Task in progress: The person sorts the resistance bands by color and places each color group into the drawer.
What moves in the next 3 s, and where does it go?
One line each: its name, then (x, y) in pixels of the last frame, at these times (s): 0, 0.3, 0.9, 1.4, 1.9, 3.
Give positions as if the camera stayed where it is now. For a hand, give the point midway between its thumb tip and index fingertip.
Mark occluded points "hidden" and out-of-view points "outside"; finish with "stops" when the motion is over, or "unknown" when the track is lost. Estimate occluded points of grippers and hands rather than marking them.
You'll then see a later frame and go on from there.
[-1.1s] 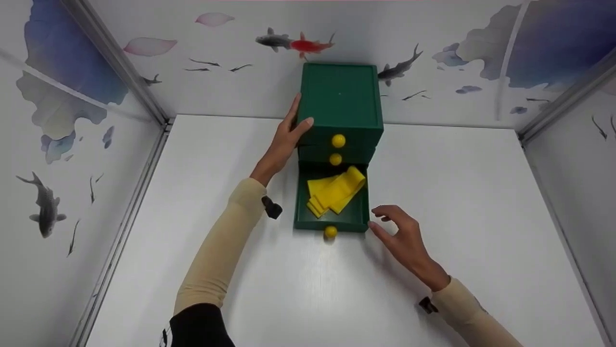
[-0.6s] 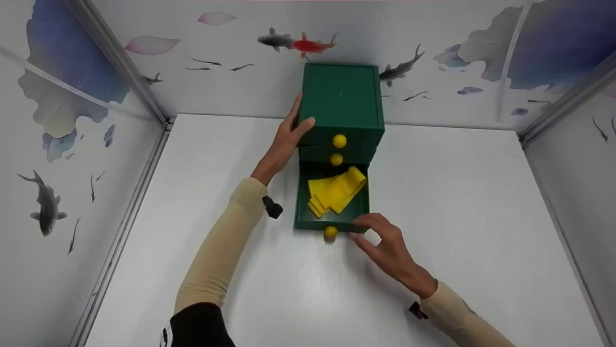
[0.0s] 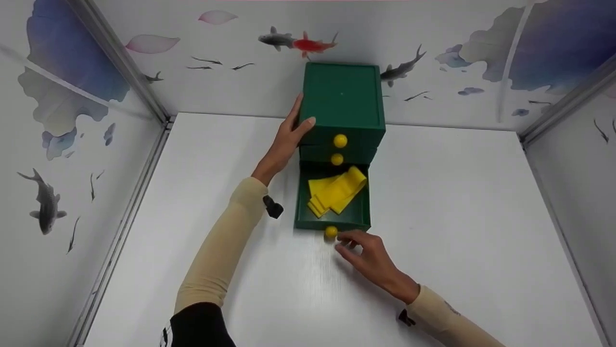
green drawer with yellow knob: (332, 214) (332, 214) (332, 214) (332, 209) (333, 192) (334, 173)
right hand: (340, 244) (338, 245) (332, 239) (332, 233) (333, 212) (336, 185)

